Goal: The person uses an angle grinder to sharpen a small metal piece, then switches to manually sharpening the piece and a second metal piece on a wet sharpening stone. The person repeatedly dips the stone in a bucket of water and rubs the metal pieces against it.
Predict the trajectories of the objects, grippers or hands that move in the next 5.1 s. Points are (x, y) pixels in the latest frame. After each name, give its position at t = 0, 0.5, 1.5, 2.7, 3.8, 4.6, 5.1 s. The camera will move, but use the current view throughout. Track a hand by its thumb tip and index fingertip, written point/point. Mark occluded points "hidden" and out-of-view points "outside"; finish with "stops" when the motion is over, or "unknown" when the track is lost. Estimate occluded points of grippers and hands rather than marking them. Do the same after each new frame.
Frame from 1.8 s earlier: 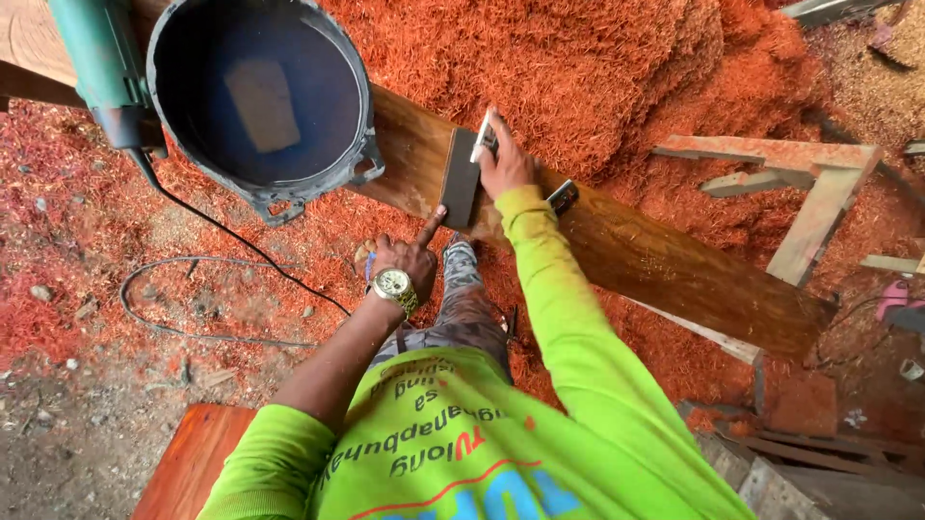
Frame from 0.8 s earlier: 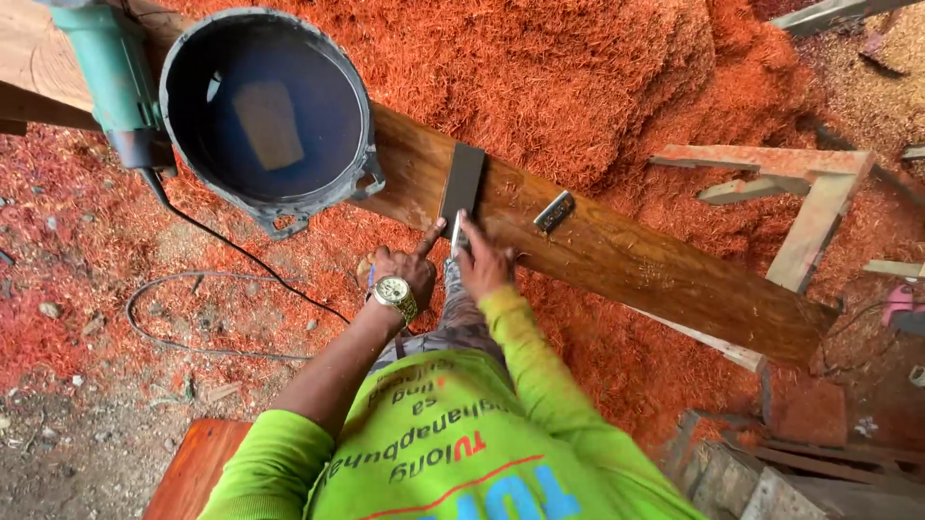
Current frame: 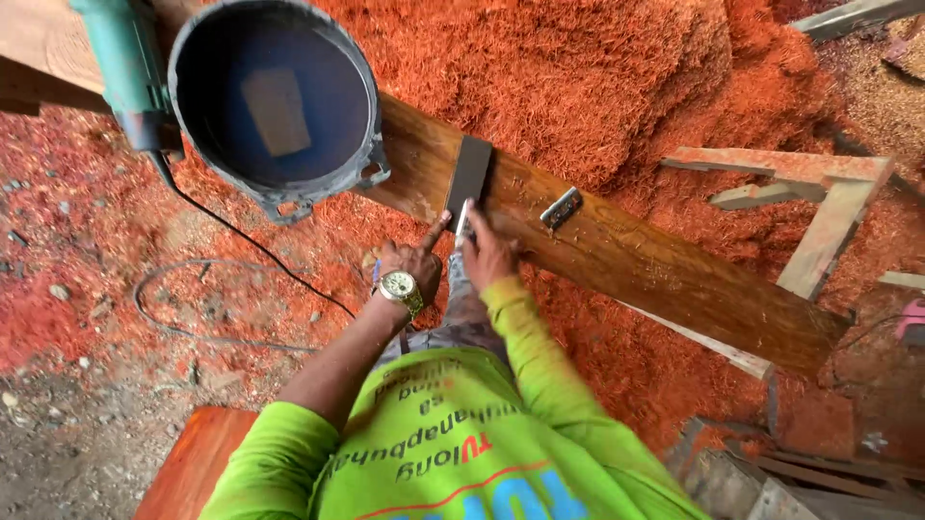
small slotted metal planer blade: (464, 224) (463, 221) (481, 155) (482, 148) (476, 188) (482, 188) (491, 151)
right hand: (461, 240)/(467, 205) (464, 231)/(468, 201) (481, 166)/(485, 129) (481, 160)/(486, 127) (474, 201)/(478, 165) (483, 199)/(487, 167) (489, 161)/(495, 129)

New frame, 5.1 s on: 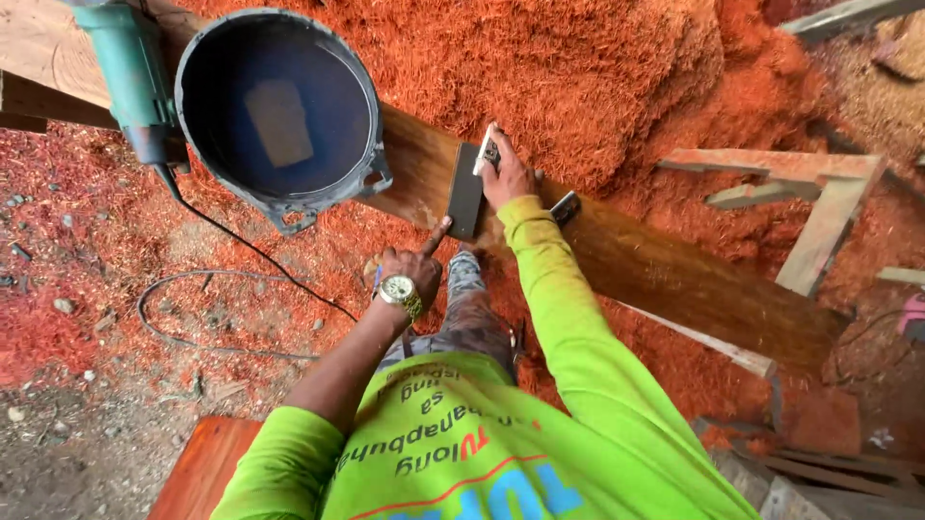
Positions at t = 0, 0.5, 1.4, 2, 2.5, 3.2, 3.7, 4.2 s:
small slotted metal planer blade: (486, 150) (468, 210) (463, 237) (475, 173) (464, 222) (478, 167) (471, 205) (464, 236)
left hand: (420, 281)/(432, 262) (416, 285)/(436, 236) (416, 281)/(425, 263) (424, 282)/(431, 266) (417, 284)/(423, 264) (421, 277)/(436, 234) (422, 280)/(428, 259) (416, 286)/(426, 262)
right hand: (484, 160)/(489, 128) (469, 223)/(471, 187) (462, 251)/(465, 216) (474, 187)/(474, 159) (463, 233)/(466, 199) (480, 175)/(484, 142) (469, 212)/(470, 182) (464, 250)/(466, 218)

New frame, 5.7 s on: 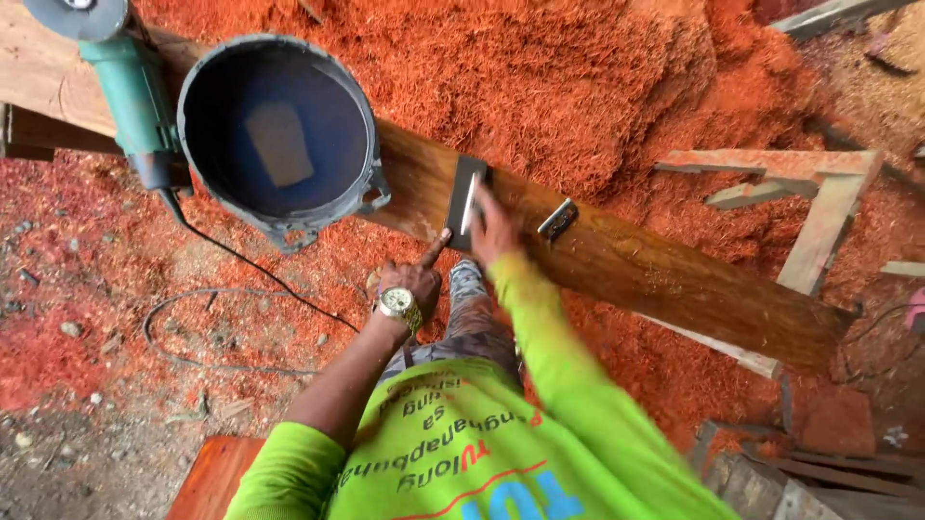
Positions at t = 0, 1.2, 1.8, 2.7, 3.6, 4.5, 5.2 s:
small slotted metal planer blade: (471, 204) (491, 245) (451, 276) (477, 282) (475, 300) (473, 281) (456, 207)
left hand: (416, 295)/(429, 272) (461, 254)/(456, 209) (428, 291)/(425, 271) (465, 291)/(457, 284) (467, 298)/(462, 305) (449, 278)/(451, 274) (419, 295)/(420, 280)
right hand: (471, 212)/(472, 181) (502, 255)/(502, 258) (487, 269)/(457, 261) (504, 259)/(489, 274) (490, 259)/(489, 290) (498, 266)/(490, 278) (451, 229)/(458, 203)

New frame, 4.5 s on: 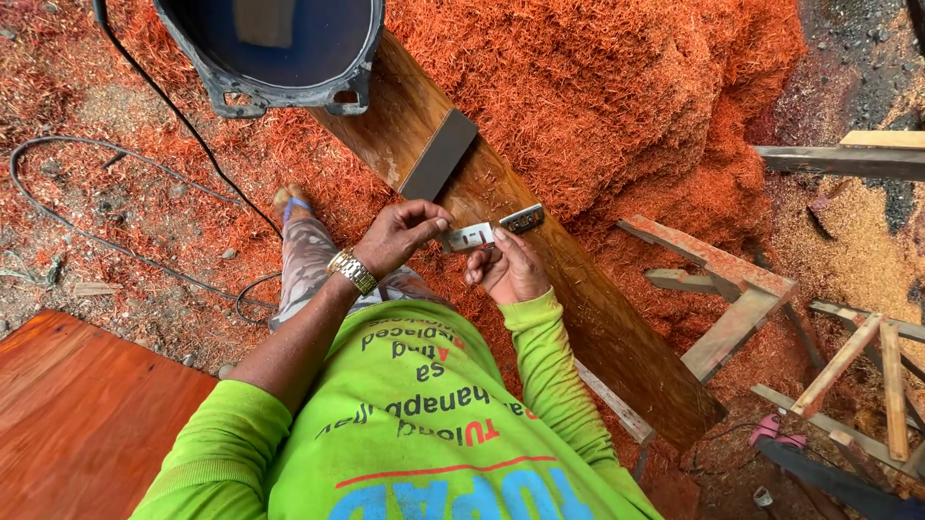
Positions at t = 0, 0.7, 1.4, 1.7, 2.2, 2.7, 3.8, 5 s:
small slotted metal planer blade: (467, 237) (468, 161) (474, 161) (459, 196) (455, 205) (468, 187) (462, 190) (453, 201)
left hand: (444, 224)/(447, 221) (403, 230)/(409, 215) (404, 225)/(427, 196) (402, 248)/(411, 239) (404, 248)/(416, 235) (405, 250)/(412, 238) (405, 234)/(426, 210) (404, 247)/(417, 231)
right hand: (498, 231)/(486, 240) (454, 180)/(471, 158) (464, 176)/(488, 131) (451, 209)/(478, 170) (448, 221)/(468, 183) (462, 202)/(486, 162) (455, 211)/(476, 169) (444, 216)/(466, 179)

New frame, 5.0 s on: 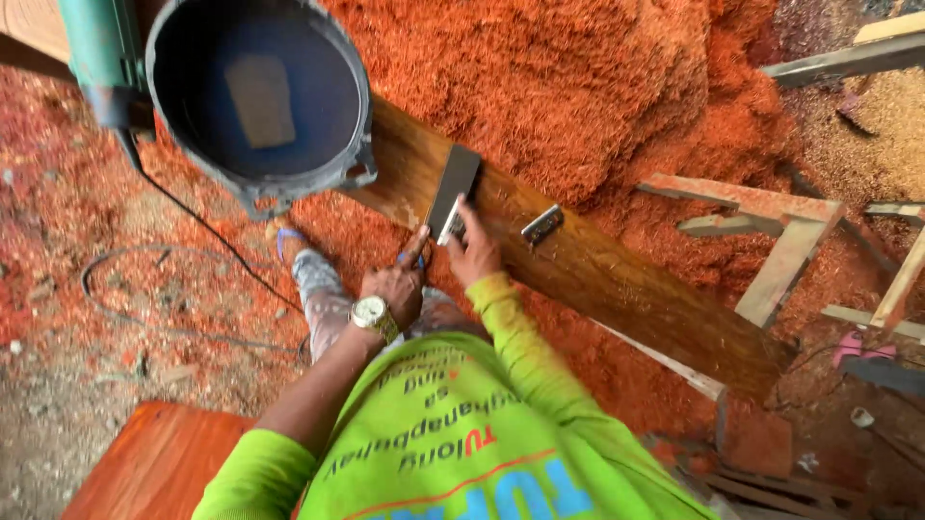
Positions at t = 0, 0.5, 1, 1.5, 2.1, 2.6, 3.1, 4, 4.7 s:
small slotted metal planer blade: (452, 221) (459, 207) (484, 152) (472, 170) (463, 212) (481, 156) (468, 191) (460, 225) (463, 217)
left hand: (416, 280)/(426, 260) (412, 286)/(409, 281) (417, 285)/(439, 261) (414, 281)/(430, 243) (421, 281)/(435, 245) (409, 282)/(433, 254) (413, 287)/(425, 266) (418, 288)/(426, 271) (412, 293)/(431, 263)
right hand: (449, 237)/(459, 197) (458, 223)/(469, 182) (479, 168)/(492, 128) (471, 180)/(483, 137) (458, 221)/(470, 190) (472, 166)/(488, 132) (464, 198)/(475, 165) (456, 241)/(469, 204) (457, 236)/(467, 198)

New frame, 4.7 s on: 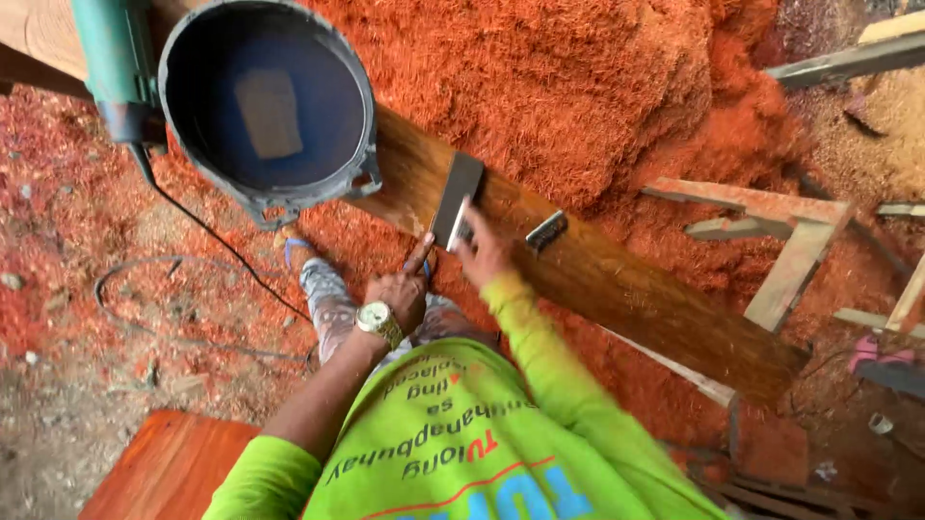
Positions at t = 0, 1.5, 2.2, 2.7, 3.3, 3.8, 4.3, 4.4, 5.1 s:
small slotted metal planer blade: (461, 224) (480, 156) (471, 193) (486, 159) (454, 247) (469, 203) (483, 158) (471, 197) (482, 160)
left hand: (411, 301)/(430, 270) (414, 286)/(429, 264) (415, 285)/(415, 286) (432, 283)/(443, 240) (426, 282)/(435, 235) (411, 290)/(439, 263) (420, 292)/(440, 250) (423, 303)/(437, 265) (415, 288)/(420, 272)
right hand: (456, 243)/(464, 205) (478, 171)/(488, 134) (468, 201)/(477, 165) (483, 171)/(493, 137) (449, 265)/(455, 224) (467, 218)/(475, 178) (482, 173)/(493, 132) (461, 200)/(473, 159) (478, 173)/(490, 136)

